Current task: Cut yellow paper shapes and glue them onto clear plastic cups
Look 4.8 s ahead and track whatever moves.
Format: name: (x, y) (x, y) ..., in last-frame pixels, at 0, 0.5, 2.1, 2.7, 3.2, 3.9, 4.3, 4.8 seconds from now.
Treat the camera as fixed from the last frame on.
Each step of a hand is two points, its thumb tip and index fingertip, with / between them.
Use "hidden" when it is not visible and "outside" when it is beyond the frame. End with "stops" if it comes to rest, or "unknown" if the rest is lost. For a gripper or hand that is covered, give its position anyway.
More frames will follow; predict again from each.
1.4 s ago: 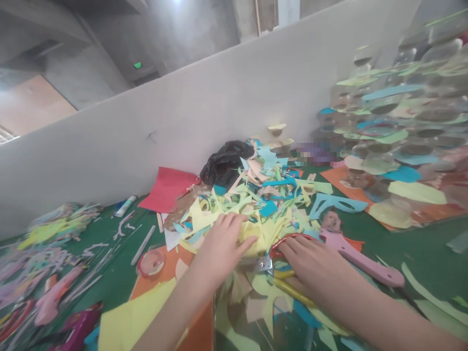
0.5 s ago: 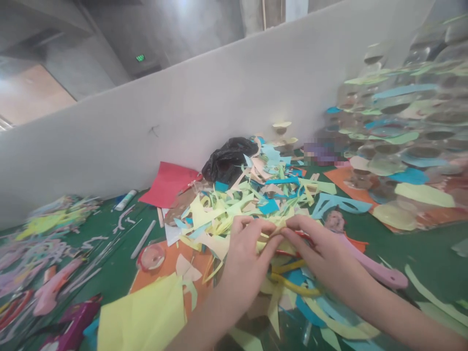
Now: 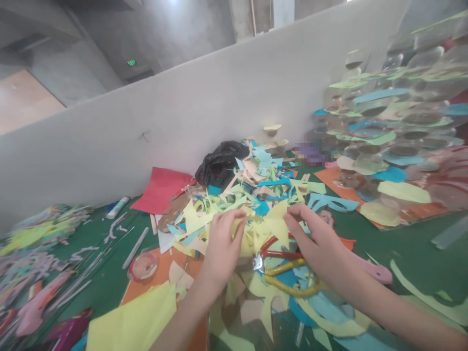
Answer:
small yellow paper piece: (271, 224) (266, 226) (274, 274) (272, 278) (272, 273) (271, 273) (271, 268) (268, 253)
clear plastic cup: (144, 265) (144, 265) (147, 264) (150, 261) (153, 260) (151, 234) (190, 209) (214, 209)
left hand: (243, 222)/(247, 217) (262, 231)/(258, 245) (139, 258)/(140, 263) (129, 265)/(142, 261) (137, 269)/(153, 262) (147, 232)/(140, 237) (183, 204)/(176, 217) (217, 211)/(214, 220)
right hand: (286, 217)/(287, 228) (273, 234)/(277, 230) (269, 249)/(293, 273) (268, 251)/(295, 276) (270, 246)/(297, 270) (270, 246)/(297, 270) (271, 244)/(296, 262) (273, 238)/(295, 256)

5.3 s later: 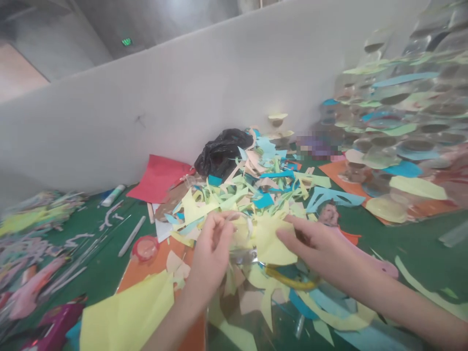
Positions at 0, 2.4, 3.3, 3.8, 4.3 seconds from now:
pink hot glue gun: (355, 247) (328, 206) (317, 224) (316, 223) (319, 219)
left hand: (230, 219)/(225, 236) (238, 227)/(248, 222) (237, 223)/(236, 241) stops
right hand: (276, 233)/(293, 251) (320, 213)/(320, 219) (304, 236)/(317, 257) (301, 235)/(297, 244) (306, 229)/(323, 254)

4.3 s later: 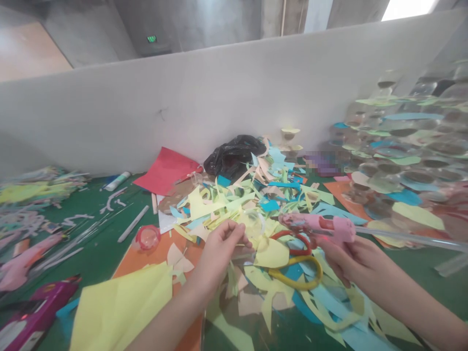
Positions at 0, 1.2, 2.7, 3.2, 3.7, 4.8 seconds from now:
clear plastic cup: (253, 232) (266, 243) (265, 238) (267, 232) (266, 234) (254, 215)
pink hot glue gun: (328, 229) (323, 232) (331, 225) (342, 227) (337, 227) (333, 229)
left hand: (248, 223)/(243, 239) (263, 235)/(255, 252) (271, 249)/(266, 231) (264, 236)/(260, 221) (265, 239)/(262, 223) (252, 225)/(248, 217)
right hand: (313, 237)/(326, 264) (308, 241)/(324, 278) (314, 235)/(336, 270) (322, 234)/(347, 279) (319, 235)/(341, 280) (315, 238)/(344, 283)

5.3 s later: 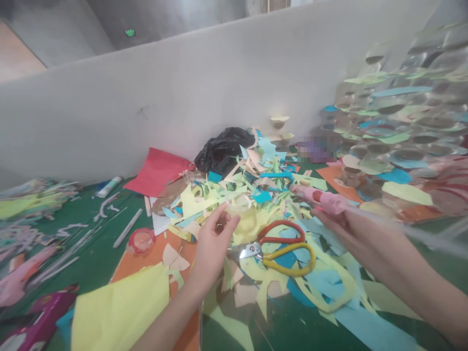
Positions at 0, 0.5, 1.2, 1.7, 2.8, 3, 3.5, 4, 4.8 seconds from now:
small yellow paper piece: (247, 227) (247, 227) (267, 229) (278, 205) (264, 217) (264, 217) (259, 220) (257, 222) (253, 213)
clear plastic cup: (240, 207) (238, 206) (239, 205) (243, 209) (250, 228) hidden hidden hidden hidden
pink hot glue gun: (314, 216) (311, 216) (329, 221) stops
left hand: (237, 214)/(231, 208) (236, 214)/(234, 212) (236, 216)/(233, 217) (245, 221)/(239, 210) (256, 231)/(250, 215) (257, 231)/(250, 215) (258, 233)/(252, 220) (255, 236)/(255, 227) (251, 227)/(247, 214)

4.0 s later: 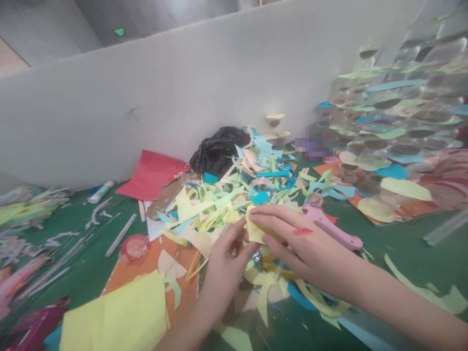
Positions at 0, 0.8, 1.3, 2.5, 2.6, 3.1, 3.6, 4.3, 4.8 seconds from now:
small yellow paper piece: (254, 225) (249, 217) (249, 219) (256, 231) (257, 231) (259, 233) (260, 234) (254, 224) (249, 222)
left hand: (254, 239)/(254, 229) (249, 231)/(245, 217) (248, 233)/(245, 224) (245, 248)/(250, 230) (248, 249)/(252, 226) (249, 249)/(253, 225) (248, 250)/(252, 225) (245, 238)/(244, 219) (244, 231)/(240, 214)
right hand: (268, 235)/(247, 228) (288, 226)/(263, 224) (282, 238)/(262, 240) (276, 242)/(257, 228) (277, 241)/(258, 228) (281, 237)/(260, 230) (279, 236)/(261, 231) (285, 244)/(262, 211) (270, 258)/(256, 212)

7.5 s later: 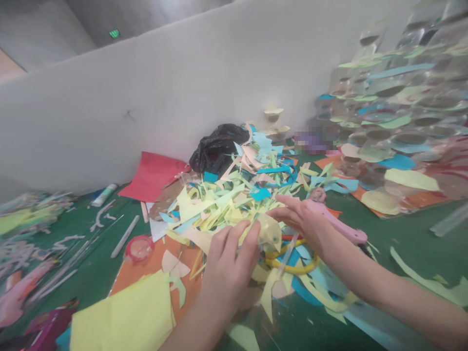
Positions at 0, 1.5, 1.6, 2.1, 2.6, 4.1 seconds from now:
small yellow paper piece: (268, 231) (265, 227) (249, 228) (264, 240) (277, 247) (270, 243)
clear plastic cup: (266, 235) (259, 230) (251, 227) hidden hidden hidden
left hand: (247, 242)/(258, 226) (248, 240)/(251, 223) (246, 236)/(243, 218) (265, 255)/(249, 223) (267, 257)/(264, 222) (258, 246)/(259, 216)
right hand: (308, 218)/(269, 202) (287, 206)/(274, 201) (283, 212)/(277, 203) (274, 217)/(269, 224) (273, 216)/(260, 227) (267, 242)/(262, 223)

